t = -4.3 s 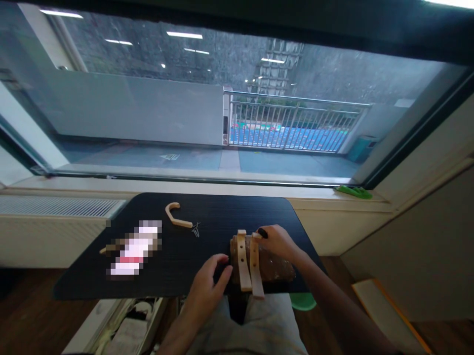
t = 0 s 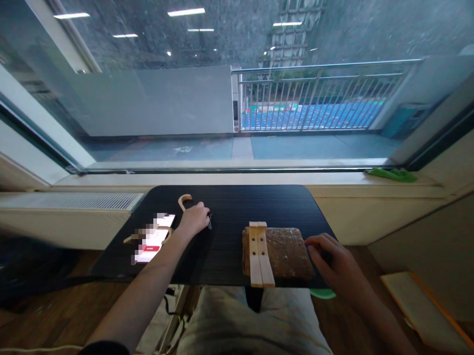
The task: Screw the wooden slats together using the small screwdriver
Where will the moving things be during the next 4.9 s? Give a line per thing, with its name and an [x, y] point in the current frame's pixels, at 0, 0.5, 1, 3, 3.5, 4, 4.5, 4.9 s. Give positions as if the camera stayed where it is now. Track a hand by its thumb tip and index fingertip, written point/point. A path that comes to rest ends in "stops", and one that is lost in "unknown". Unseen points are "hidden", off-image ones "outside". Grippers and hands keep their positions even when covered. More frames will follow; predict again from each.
small black-handled screwdriver: [324, 255] [326, 258] [329, 260] [320, 269] [321, 270] [320, 270] stops
small metal screw: hidden hidden hidden [220, 251] [220, 251] [220, 251] [220, 251] [231, 248]
left hand: [207, 214]/[208, 215] [210, 221]/[208, 223] [214, 222]/[210, 225] unknown
right hand: [310, 247]/[305, 249] [310, 249]/[305, 252] [311, 250]/[307, 253] [304, 263]/[302, 267] [305, 264]/[302, 268] [304, 264]/[302, 269] [304, 262]/[303, 264] [306, 260]/[303, 260]

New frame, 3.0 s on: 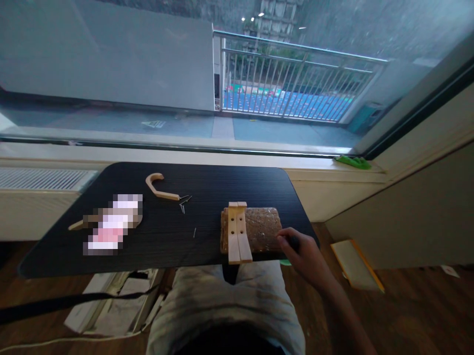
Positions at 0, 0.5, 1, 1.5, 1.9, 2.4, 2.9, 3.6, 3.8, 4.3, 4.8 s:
small black-handled screwdriver: [293, 242] [293, 243] [292, 243] [292, 242] [293, 240] [298, 242] [285, 237] [272, 224] [259, 220] [267, 231] [271, 233]
small metal screw: [195, 233] [195, 233] [195, 233] [195, 233] [207, 229] [222, 224] [237, 219] [240, 219] [245, 221] [253, 226] [256, 229]
right hand: [279, 238]/[276, 242] [280, 239]/[277, 243] [279, 239]/[277, 243] [279, 237]/[277, 239] [281, 235]/[278, 236] [285, 234]/[281, 237] [289, 214]/[283, 223] [268, 204]/[265, 208] [249, 216]/[249, 221] [258, 229]/[253, 227] [262, 230]/[257, 231]

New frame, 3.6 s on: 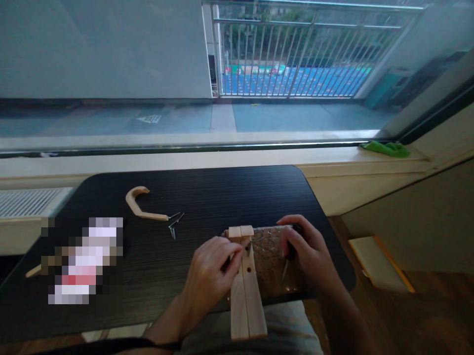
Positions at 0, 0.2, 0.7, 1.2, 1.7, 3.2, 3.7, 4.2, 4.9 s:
small black-handled screwdriver: [289, 255] [270, 243] [281, 255] [286, 258] [289, 260] [271, 256] [265, 259] [266, 257] [265, 254]
small metal screw: [245, 248] [251, 248] [262, 249] [267, 253] [266, 254] [252, 250] [249, 251] [248, 249] [249, 247]
left hand: [239, 251]/[242, 254] [221, 240]/[226, 244] [215, 240]/[226, 227] [212, 245]/[217, 243] [215, 246]/[217, 251] [212, 246]/[219, 244] [221, 249]/[227, 248] [246, 250]/[251, 246] [247, 248]/[249, 249]
right hand: [282, 226]/[278, 228] [257, 239]/[257, 244] [269, 252]/[263, 248] [274, 253]/[268, 254] [276, 255]/[268, 255] [260, 248]/[254, 252] [253, 251]/[250, 256] [251, 251]/[247, 252] [252, 249]/[249, 249]

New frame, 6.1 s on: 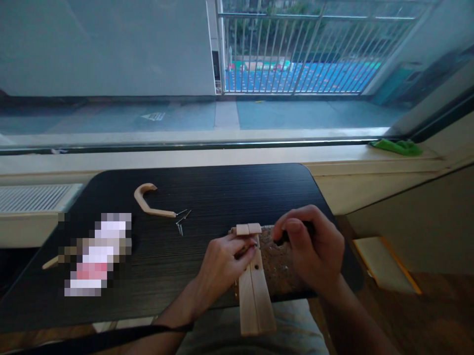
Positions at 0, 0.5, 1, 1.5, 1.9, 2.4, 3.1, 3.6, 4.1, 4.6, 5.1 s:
small black-handled screwdriver: [282, 237] [274, 235] [267, 231] [259, 228] [256, 226] [260, 223] [262, 223] [258, 222] [264, 227] [264, 229] [264, 233]
left hand: [253, 247]/[258, 246] [251, 246]/[256, 246] [249, 244]/[253, 248] [246, 243]/[245, 247] [239, 236]/[230, 212] [247, 238]/[243, 216] [245, 236]/[243, 224] [247, 235]/[244, 225] [252, 234]/[247, 221] [250, 235]/[246, 220] [248, 235]/[243, 222]
right hand: [286, 220]/[282, 231] [273, 222]/[272, 229] [258, 226]/[257, 234] [257, 228]/[239, 219] [253, 227]/[238, 213] [252, 226]/[245, 208] [260, 228]/[247, 206] [258, 228]/[247, 208] [262, 229]/[252, 205] [264, 232]/[255, 203] [271, 232]/[255, 203]

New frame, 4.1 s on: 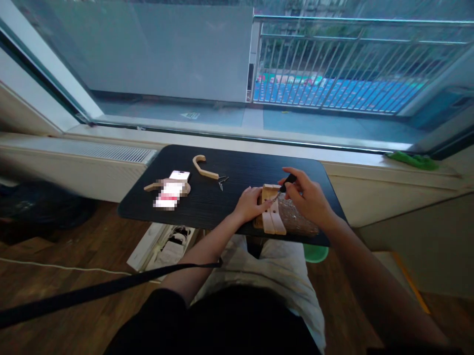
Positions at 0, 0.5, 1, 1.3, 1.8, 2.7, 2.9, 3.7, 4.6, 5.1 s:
left hand: [271, 201]/[268, 193] [270, 202]/[267, 192] [268, 201]/[265, 193] [267, 201]/[265, 195] [263, 199]/[263, 193] [262, 199]/[262, 189] [265, 186]/[263, 175] [282, 176]/[285, 173] [277, 179]/[283, 175] [280, 183]/[283, 178]
right hand: [285, 184]/[280, 170] [286, 187]/[282, 168] [291, 186]/[283, 166] [288, 187]/[278, 170] [287, 185]/[278, 169] [280, 182]/[271, 166] [281, 183]/[272, 169] [282, 192]/[280, 182] [273, 200]/[267, 197] [273, 201]/[267, 199]

